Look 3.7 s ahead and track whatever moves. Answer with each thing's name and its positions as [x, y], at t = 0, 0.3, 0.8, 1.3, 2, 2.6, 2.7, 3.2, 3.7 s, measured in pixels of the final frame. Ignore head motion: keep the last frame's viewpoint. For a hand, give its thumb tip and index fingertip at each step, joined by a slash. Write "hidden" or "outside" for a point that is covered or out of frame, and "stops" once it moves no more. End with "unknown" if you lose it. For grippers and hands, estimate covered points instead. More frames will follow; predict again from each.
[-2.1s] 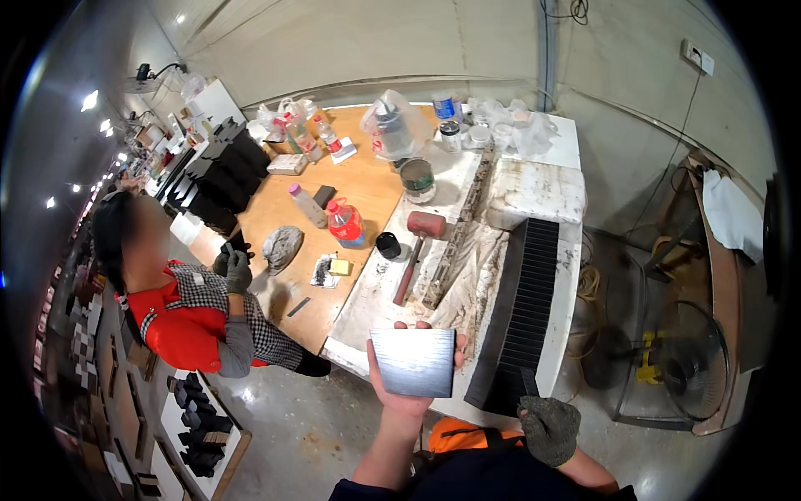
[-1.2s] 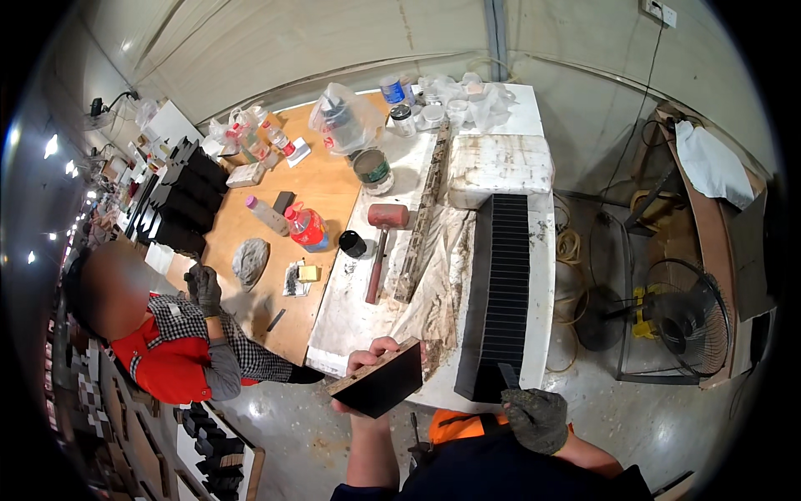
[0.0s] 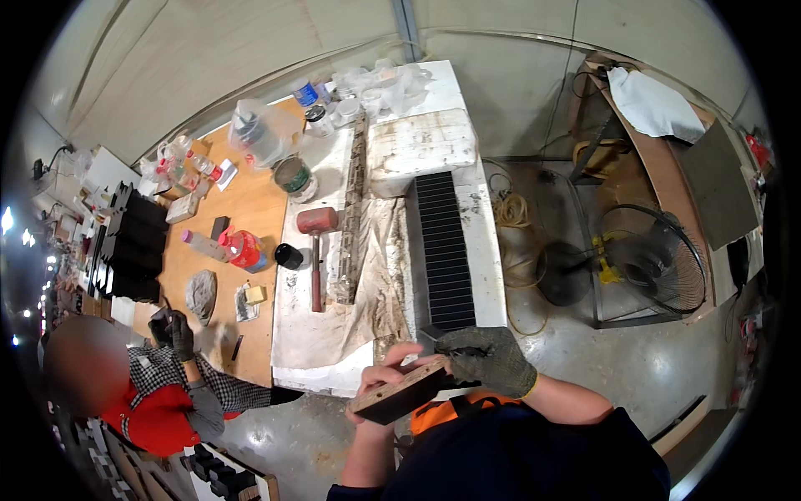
black square wooden panel: [400, 393] [408, 392] [433, 373] [468, 367] [475, 367] [451, 367] [450, 359] [455, 353] [462, 353]
thin metal scraper blade: [432, 336] [451, 348] [465, 334] [496, 333] [506, 333] [521, 331] [519, 340] [508, 347] [499, 352]
left hand: [348, 414]/[400, 379] [352, 394]/[409, 368] [372, 371]/[404, 339] [431, 358]/[426, 343] [457, 346]/[445, 340] [441, 335]/[430, 326] [440, 328]/[427, 315] [453, 328]/[442, 308] [455, 337]/[437, 317]
right hand: [450, 365]/[441, 349] [451, 390]/[448, 368] [469, 371]/[471, 357] [505, 355]/[504, 348] [512, 356]/[511, 353] [529, 356]/[536, 331] [529, 359]/[531, 342] [519, 363]/[521, 348] [510, 377]/[514, 357]

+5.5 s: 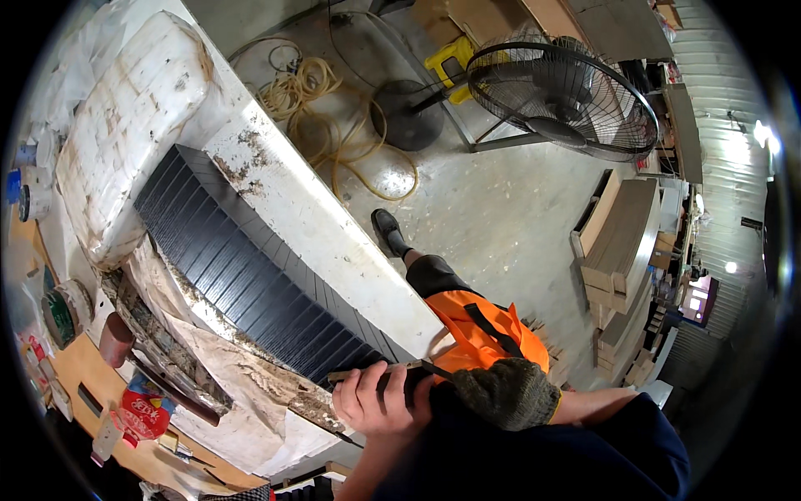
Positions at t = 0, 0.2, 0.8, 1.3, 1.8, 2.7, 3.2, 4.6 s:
right hand: [480, 398]/[461, 380] [479, 395]/[463, 378] [477, 395]/[462, 380] [460, 380]/[456, 361] [472, 394]/[453, 376] [468, 390]/[448, 373] [473, 386]/[452, 364] [471, 387]/[448, 366]

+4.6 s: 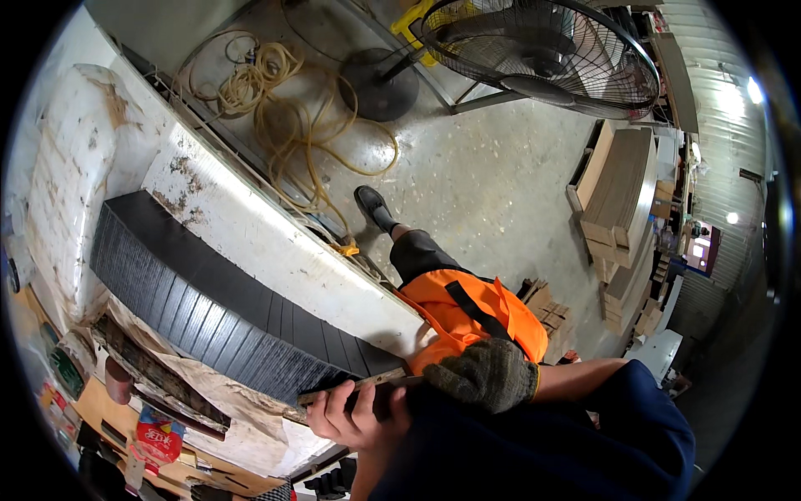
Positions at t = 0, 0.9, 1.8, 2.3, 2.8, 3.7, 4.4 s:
black square wooden panel: [355, 398] [356, 400] [364, 382] [355, 400] outside [258, 459] [264, 476]
thin metal scraper blade: [407, 381] [405, 381] [410, 324] [412, 290] [412, 281] [426, 287] hidden
left hand: [400, 390]/[369, 387] [397, 391]/[366, 391] [424, 374]/[402, 362] [410, 351]/[400, 344] [271, 438]/[264, 439] [229, 446]/[226, 450] [308, 413]/[290, 415]
right hand: [458, 388]/[429, 370] [454, 386]/[425, 370] [448, 330]/[439, 318] [443, 302]/[435, 295] [441, 291]/[433, 285] [447, 315]/[441, 284] [469, 319]/[455, 305]

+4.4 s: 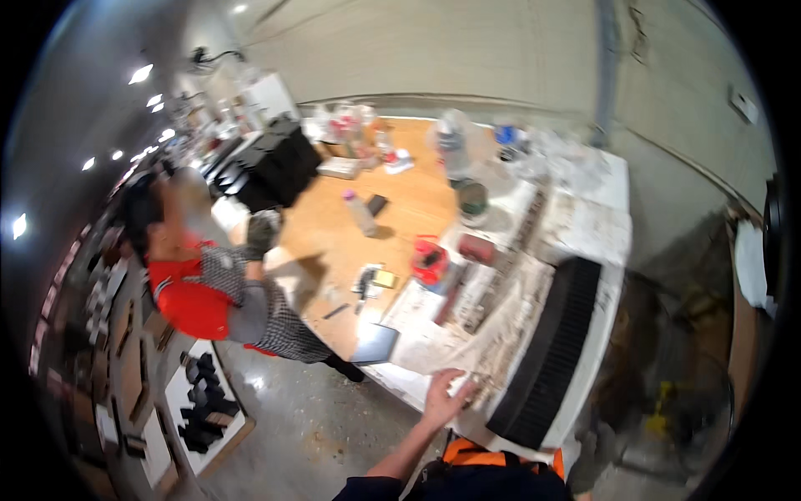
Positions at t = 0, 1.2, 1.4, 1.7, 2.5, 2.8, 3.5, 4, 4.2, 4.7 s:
thin metal scraper blade: hidden [576, 403] [562, 409] [536, 427] [545, 427] [541, 428] [535, 432] [560, 430] [550, 425] [550, 418]
long row of stacked black panels: [554, 354] [554, 354] [554, 354] [555, 342] [562, 342] [561, 341] [564, 344] [559, 347] [559, 349] [572, 353]
left hand: [471, 386]/[463, 374] [486, 450]/[479, 397] [483, 444]/[483, 393] [495, 447]/[485, 398] [500, 441]/[492, 399] [499, 442]/[492, 400] [500, 441]/[492, 398] [508, 438]/[493, 396] [503, 436]/[483, 395] [500, 442]/[484, 391]
right hand: [593, 435]/[593, 429] [566, 426]/[569, 415] [541, 432]/[554, 414] [513, 452]/[526, 433] [511, 454]/[525, 440] [515, 446]/[527, 442] [511, 457]/[523, 439] [535, 446]/[551, 431] [519, 448]/[536, 429] [530, 447]/[543, 423]

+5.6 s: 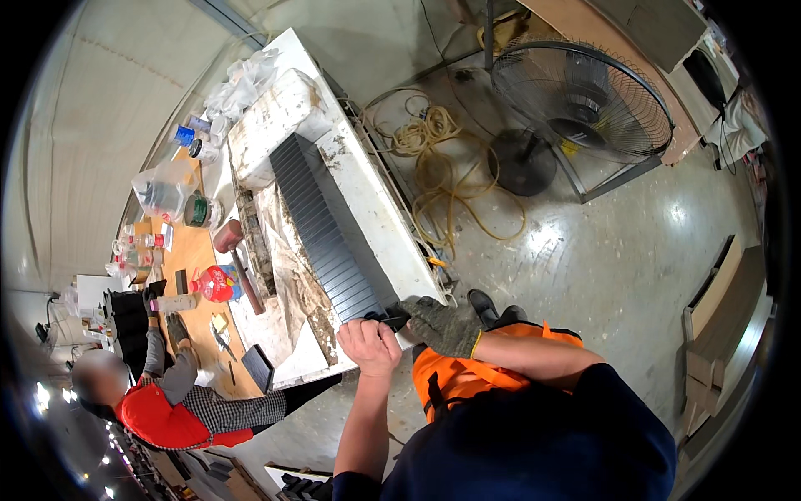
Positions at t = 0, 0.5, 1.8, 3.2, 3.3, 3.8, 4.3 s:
thin metal scraper blade: [389, 319] [386, 319] [386, 319] [395, 291] stops
right hand: [409, 328]/[401, 307] [406, 331]/[397, 310] [400, 334]/[393, 306] [405, 304]/[400, 293] stops

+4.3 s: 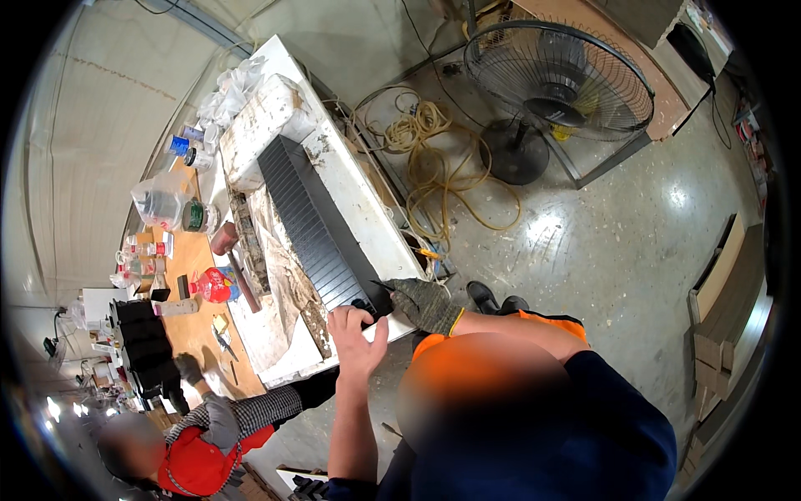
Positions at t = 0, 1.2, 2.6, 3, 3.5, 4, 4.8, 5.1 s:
thin metal scraper blade: [382, 284] [395, 325] [386, 326] [385, 326] hidden hidden hidden hidden
left hand: [379, 322]/[367, 320] [364, 334]/[333, 327] [373, 326]/[327, 311] [375, 326]/[329, 310] [381, 324]/[336, 309] [378, 329]/[321, 299] stops
right hand: [394, 301]/[389, 286] [389, 340]/[381, 312] [388, 339]/[379, 308] [389, 341]/[380, 308] [394, 301]/[387, 279] [379, 282]/[370, 263] [375, 290]/[365, 269] [385, 282]/[378, 265]

